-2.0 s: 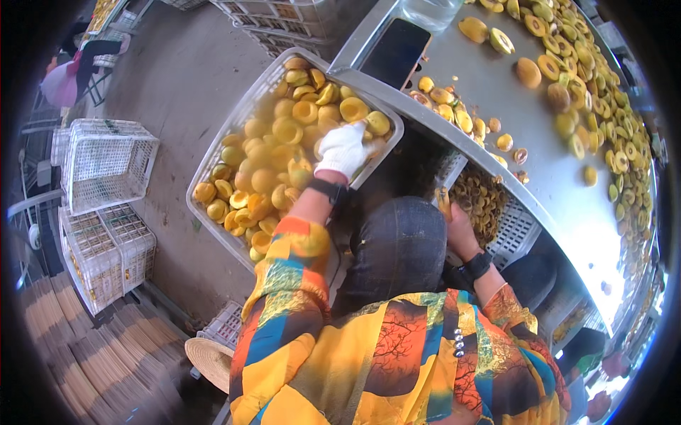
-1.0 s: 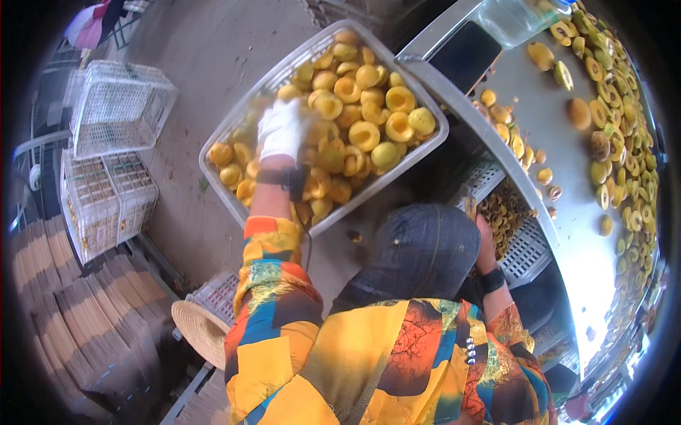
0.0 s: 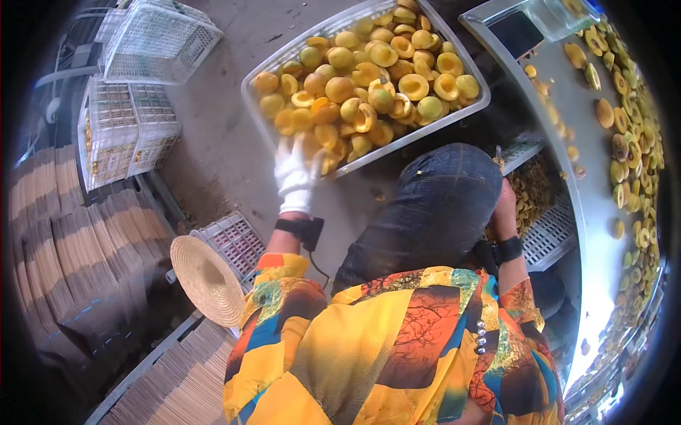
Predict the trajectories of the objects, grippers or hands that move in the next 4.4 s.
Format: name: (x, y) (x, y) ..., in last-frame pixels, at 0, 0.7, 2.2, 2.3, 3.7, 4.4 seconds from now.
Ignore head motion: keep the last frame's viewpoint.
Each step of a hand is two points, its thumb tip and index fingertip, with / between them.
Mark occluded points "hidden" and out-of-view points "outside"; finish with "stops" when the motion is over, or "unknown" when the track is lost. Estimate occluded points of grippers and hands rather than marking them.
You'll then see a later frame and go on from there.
wooden-handled pitting knife: (499, 163) (500, 173) (502, 175) (503, 176) (502, 188) (497, 186)
left hand: (324, 154)/(306, 135) (316, 125)/(298, 109) (279, 97)/(273, 98) (284, 92)/(276, 93) (409, 128)/(409, 112) (413, 121)/(407, 110)
right hand: (485, 180)/(485, 177) (487, 183)/(490, 182) (488, 186)/(493, 189) (490, 187)/(495, 190) (491, 191)/(495, 197) (486, 191)/(492, 195)

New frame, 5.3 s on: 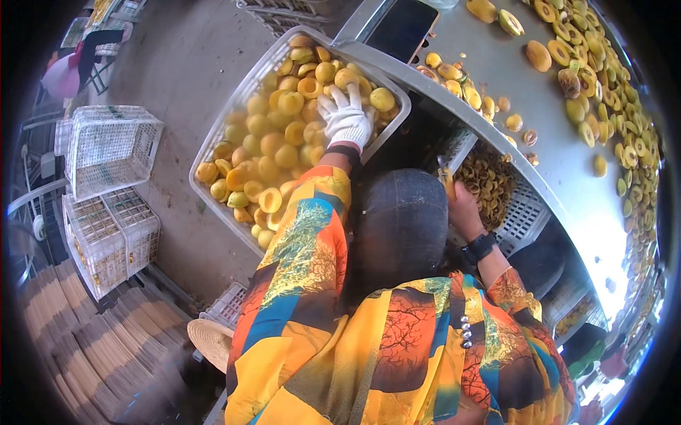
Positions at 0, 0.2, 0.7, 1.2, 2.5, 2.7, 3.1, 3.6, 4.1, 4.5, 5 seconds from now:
wooden-handled pitting knife: (447, 181) (450, 183) (459, 185) (452, 185) (454, 173) (462, 181) (458, 181) hidden hidden hidden hidden
left hand: (372, 113)/(353, 88) (373, 124)/(353, 95) (289, 104)/(291, 87) (375, 120)/(375, 110) (274, 167)/(271, 157) (289, 166)/(270, 160) (300, 174)/(282, 158) (344, 139)/(313, 118) (273, 168)/(263, 156) (242, 197)/(234, 200) (254, 180)/(230, 170)

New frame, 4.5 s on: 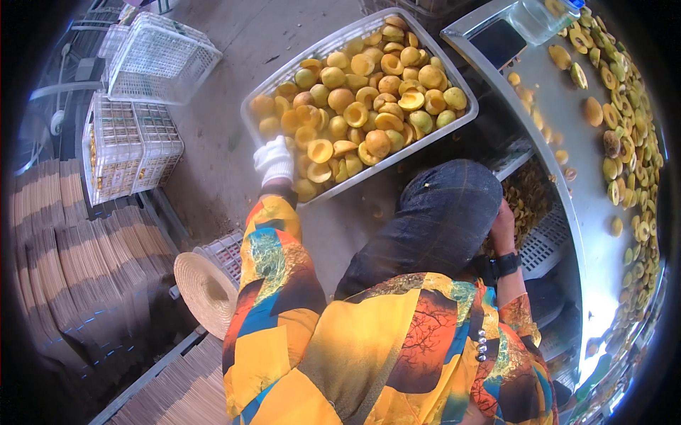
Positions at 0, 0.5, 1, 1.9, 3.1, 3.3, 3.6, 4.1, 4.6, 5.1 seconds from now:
wooden-handled pitting knife: hidden hidden hidden hidden (496, 209) (511, 244) (552, 290) (593, 294) (639, 255) (658, 222)
left hand: (288, 139)/(278, 140) (311, 125)/(291, 107) (324, 152)/(320, 135) (335, 106)/(313, 88) (375, 40)/(364, 25) (502, 64)/(503, 40) (595, 177)/(609, 164) (613, 181)/(618, 174) (630, 180)/(635, 165) (648, 225)/(654, 221)
right hand: (482, 207)/(485, 194) (481, 208)/(485, 197) (478, 203)/(483, 195) (475, 204)/(483, 199) (488, 220)/(497, 224) (505, 256)/(518, 249) (544, 301)/(551, 301) (588, 297)/(592, 300) (633, 255)/(634, 259) (652, 224)/(652, 230)

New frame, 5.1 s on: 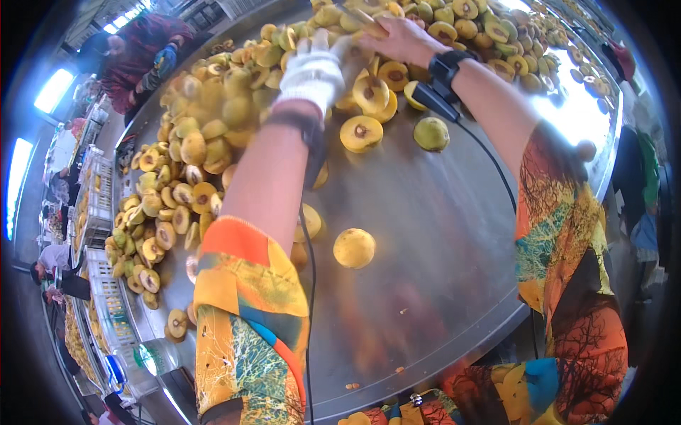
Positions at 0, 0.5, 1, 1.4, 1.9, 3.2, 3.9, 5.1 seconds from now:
wooden-handled pitting knife: (364, 21) (354, 46) (349, 210) (323, 327) (394, 400) outside outside outside
left hand: (370, 65)/(360, 41) (366, 78)/(352, 65) (344, 260)/(328, 224) (255, 385)/(244, 361) (299, 354)/(281, 341) outside outside (294, 423)/(327, 416)
right hand: (371, 40)/(386, 31) (357, 65)/(378, 62) (339, 235)/(357, 212) (324, 353)/(337, 323) (387, 413)/(397, 399) outside outside outside

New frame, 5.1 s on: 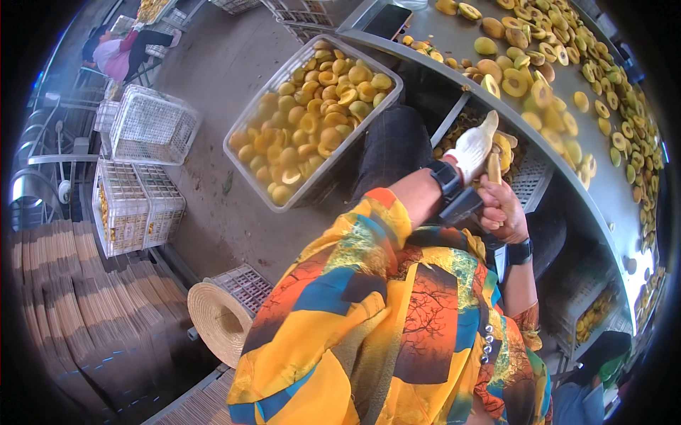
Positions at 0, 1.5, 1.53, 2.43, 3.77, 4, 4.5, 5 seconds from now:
wooden-handled pitting knife: (494, 168) (484, 171) (488, 172) (522, 134) (481, 178) (515, 169) (498, 187) (495, 177)
yellow peach half: (491, 86) (491, 86) (491, 86) (506, 141) (490, 156) (484, 179) hidden hidden
left hand: (495, 115)/(506, 142) (473, 75)/(456, 63) (493, 83)/(474, 70) (505, 103)/(515, 126) (495, 127)/(501, 155) (478, 146)/(485, 157) (273, 159)/(263, 152) (363, 72)/(356, 54)
right hand: (488, 181)/(486, 180) (473, 183)/(479, 192) (474, 183)/(480, 192) (516, 143)/(518, 140) (490, 173)/(475, 188) (520, 171)/(506, 174) (506, 181)/(490, 191) (485, 183)/(485, 193)

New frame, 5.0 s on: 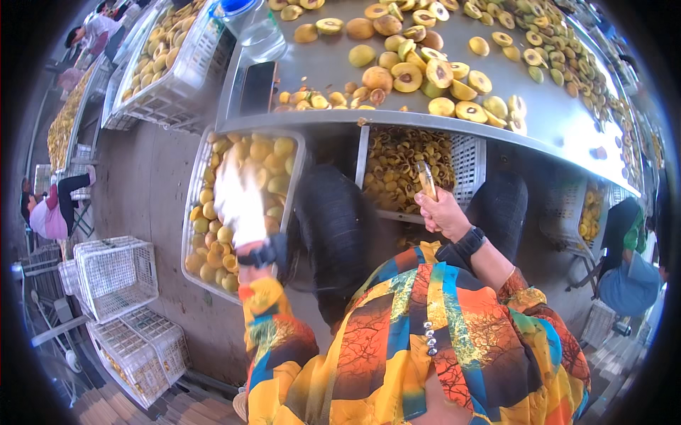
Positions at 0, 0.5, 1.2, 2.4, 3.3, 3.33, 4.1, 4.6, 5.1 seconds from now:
wooden-handled pitting knife: (426, 181) (456, 176) (423, 142) (415, 190) (430, 186) (427, 186) (422, 183) (437, 163) (423, 149)
yellow peach half: (406, 76) (406, 100) (404, 144) (411, 168) hidden hidden hidden hidden hidden
orange-skinned peach half: (378, 80) (378, 80) (378, 80) (378, 80) (378, 80) (378, 80) (378, 80) (394, 83) (415, 134)
left hand: (253, 164)/(239, 149) (411, 69)/(406, 64) (384, 116)/(398, 114) (415, 143)/(417, 147) (193, 213)/(186, 218) (192, 216)/(184, 220) (344, 95)/(334, 77) (386, 62)/(396, 66) (398, 109)/(410, 105)
right hand: (418, 193)/(424, 200) (442, 191)/(445, 191) (422, 157)/(427, 150) (413, 191)/(408, 209) (430, 174)/(423, 191) (427, 175)/(421, 191) (411, 195)/(419, 199) (436, 170)/(438, 171) (422, 163)/(430, 169)

